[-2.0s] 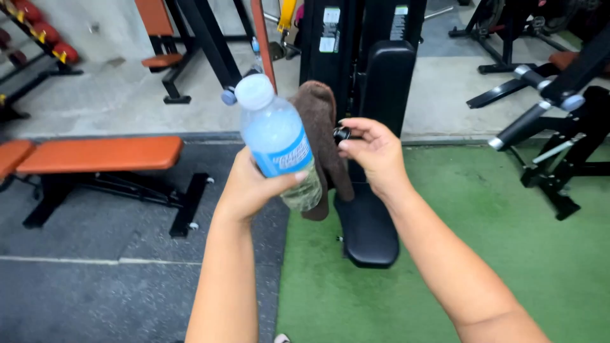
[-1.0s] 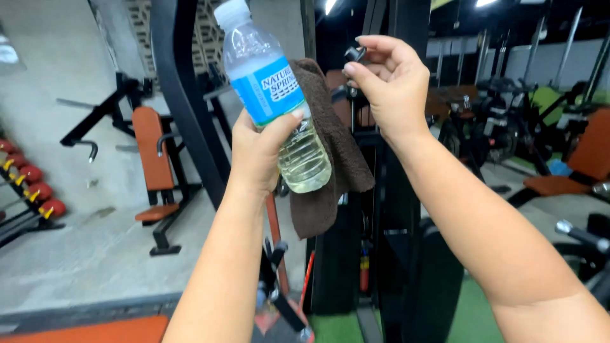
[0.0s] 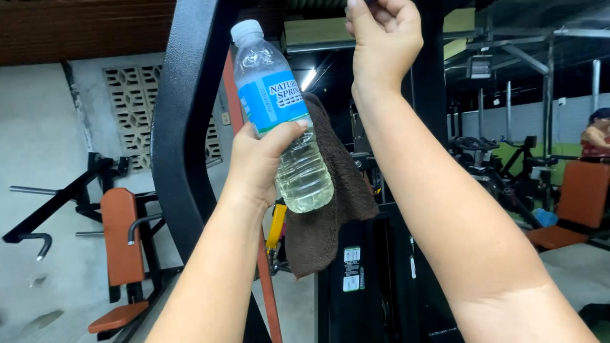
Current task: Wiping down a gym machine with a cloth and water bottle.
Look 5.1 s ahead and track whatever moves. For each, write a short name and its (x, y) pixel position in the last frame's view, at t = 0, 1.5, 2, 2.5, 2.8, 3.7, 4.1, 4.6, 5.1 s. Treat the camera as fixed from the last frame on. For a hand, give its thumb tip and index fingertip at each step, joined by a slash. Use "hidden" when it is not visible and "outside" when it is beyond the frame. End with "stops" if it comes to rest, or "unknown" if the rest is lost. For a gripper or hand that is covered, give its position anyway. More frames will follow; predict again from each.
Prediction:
clear water bottle with blue label: (281, 117) (283, 122) (294, 121) (289, 119) (292, 118) (292, 115) (300, 115) (304, 88) (303, 88)
brown cloth: (334, 191) (325, 210) (332, 210) (329, 206) (333, 209) (330, 207) (333, 211) (332, 200) (333, 199)
small black knob: hidden (354, 18) (362, 7) (369, 6) (368, 8) (364, 14) (361, 16) (352, 17) (346, 14)
left hand: (300, 124)/(295, 113) (301, 124)/(296, 113) (313, 125)/(306, 112) (309, 122)/(302, 111) (313, 120)/(306, 110) (312, 116)/(303, 108) (319, 116)/(311, 106) (325, 91)/(317, 83) (326, 90)/(315, 83)
right hand: outside (362, 8)/(365, 7) (352, 10)/outside (356, 1)/outside outside/(368, 6) (347, 1)/(373, 6) (353, 2)/(370, 9) outside/(352, 8) outside/(346, 3)

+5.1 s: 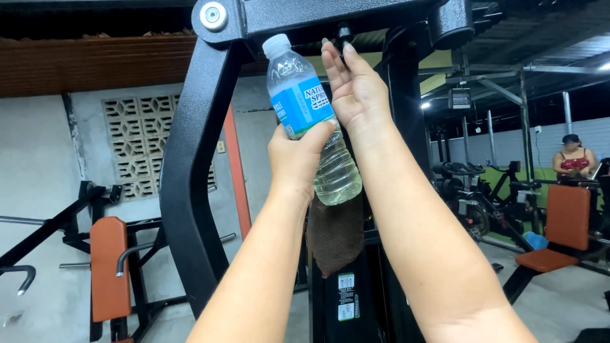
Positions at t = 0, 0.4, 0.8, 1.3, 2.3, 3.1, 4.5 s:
clear water bottle with blue label: (309, 120) (309, 119) (312, 116) (309, 114) (302, 121) (296, 120) (292, 126)
brown cloth: (337, 219) (337, 217) (338, 216) (338, 215) (333, 216) (332, 206) (330, 204)
small black knob: (343, 57) (344, 57) (345, 61) (339, 57) (339, 56) (357, 53) (344, 55)
left hand: (329, 122)/(318, 116) (330, 122)/(319, 114) (332, 120)/(318, 111) (330, 120)/(317, 111) (322, 125)/(309, 116) (317, 123)/(303, 116) (313, 128)/(297, 121)
right hand: (348, 46)/(342, 48) (351, 49)/(343, 54) (356, 49)/(339, 51) (350, 41)/(338, 50) (354, 43)/(327, 51) (344, 44)/(340, 49) (362, 36)/(335, 52)

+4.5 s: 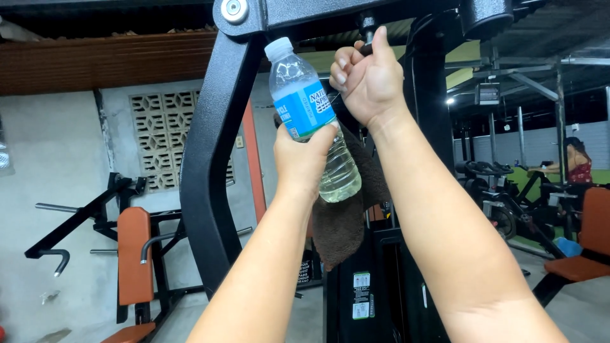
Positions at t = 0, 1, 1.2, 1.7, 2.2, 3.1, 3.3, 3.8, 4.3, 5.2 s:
clear water bottle with blue label: (312, 121) (316, 114) (317, 104) (309, 127) (312, 129) (304, 129) (302, 127) stops
brown cloth: (348, 202) (340, 215) (349, 207) (342, 220) (345, 222) (341, 220) (339, 220) (339, 221) (336, 220) (334, 219)
small black knob: (367, 49) (367, 60) (362, 61) (359, 46) (368, 48) (365, 51) (361, 54) (368, 47) stops
left hand: (333, 124)/(316, 116) (337, 120)/(321, 110) (332, 109)/(326, 98) (329, 131)/(317, 118) (332, 134)/(319, 123) (326, 132)/(310, 122) (322, 131)/(306, 121) stops
right hand: (386, 28)/(357, 46) (390, 37)/(357, 68) (388, 37)/(344, 66) (367, 26)/(355, 50) (391, 26)/(355, 52) (389, 29)/(355, 50) (387, 34)/(353, 50) (395, 23)/(359, 45) (384, 23)/(360, 28) (358, 38)/(351, 56)

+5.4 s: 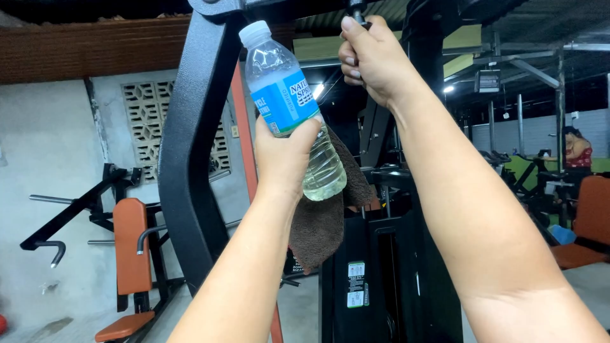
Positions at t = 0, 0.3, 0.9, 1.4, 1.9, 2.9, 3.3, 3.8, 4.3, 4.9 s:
clear water bottle with blue label: (292, 111) (292, 112) (289, 114) (288, 117) (282, 116) (324, 103) (326, 102) (324, 108) (324, 114) (322, 112)
brown cloth: (327, 203) (327, 204) (322, 205) (321, 208) (311, 209) (366, 191) (349, 197) (343, 204) stops
small black knob: (363, 26) (356, 22) (362, 20) (362, 11) (368, 27) (368, 34) (368, 37) (372, 39) (375, 39) (370, 39)
left hand: (316, 119)/(295, 106) (315, 119)/(294, 105) (312, 119)/(295, 107) (311, 122)/(290, 108) (305, 122)/(287, 107) (331, 101)/(341, 98) (337, 101)/(336, 92) (341, 110)/(337, 99) (342, 119)/(335, 106) (341, 117)/(331, 103)
right hand: (347, 19)/(349, 33) (339, 25)/(366, 24) (347, 32)/(373, 12) (347, 9)/(363, 1) (352, 24)/(366, 29) (338, 44)/(367, 15) (352, 41)/(377, 22) (356, 37)/(374, 26) (359, 35)/(370, 31) (389, 18)/(364, 41)

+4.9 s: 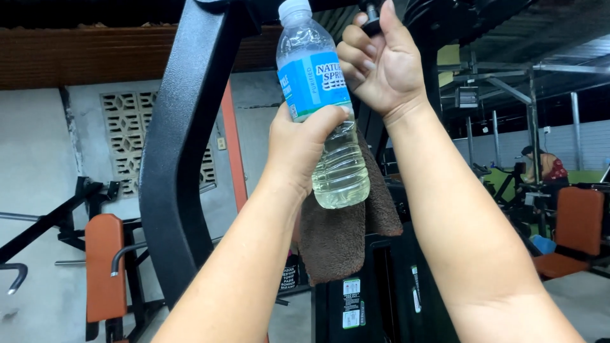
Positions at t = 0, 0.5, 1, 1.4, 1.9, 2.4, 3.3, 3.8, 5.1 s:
clear water bottle with blue label: (320, 105) (316, 105) (316, 103) (316, 103) (317, 113) (325, 174) (427, 308) outside (439, 327)
brown cloth: (345, 212) (345, 211) (342, 209) (343, 210) (343, 216) (342, 285) outside outside (472, 321)
small black knob: (372, 26) (370, 24) (370, 25) (372, 34) (366, 84) (361, 126) (507, 278) (484, 330) (483, 304)
left hand: (342, 109)/(329, 95) (338, 108)/(327, 96) (338, 107)/(324, 92) (338, 110)/(324, 97) (338, 117)/(324, 104) (346, 185)/(337, 168) (450, 321)/(428, 301) outside/(428, 340) (466, 342)/(440, 319)
right hand: (392, 2)/(365, 28) outside/(360, 14) (356, 12)/(347, 31) (351, 28)/(377, 36) (376, 10)/(369, 25) (355, 128)/(362, 117) (510, 282)/(502, 275) (491, 331)/(481, 325) (528, 280)/(518, 273)

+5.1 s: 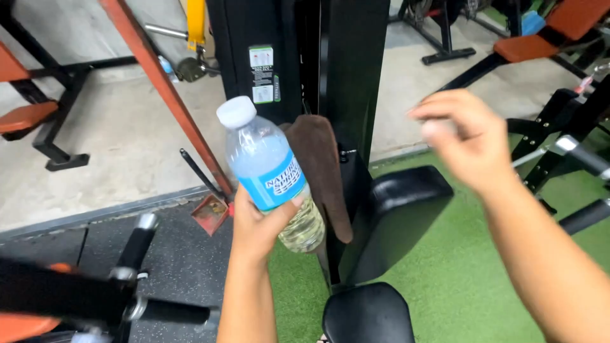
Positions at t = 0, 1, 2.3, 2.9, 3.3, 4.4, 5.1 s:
clear water bottle with blue label: (272, 177) outside hidden hidden hidden hidden hidden
brown cloth: (322, 173) outside hidden hidden hidden hidden hidden
left hand: (298, 199)/(280, 167) outside unknown
right hand: (427, 127)/(419, 116) outside unknown

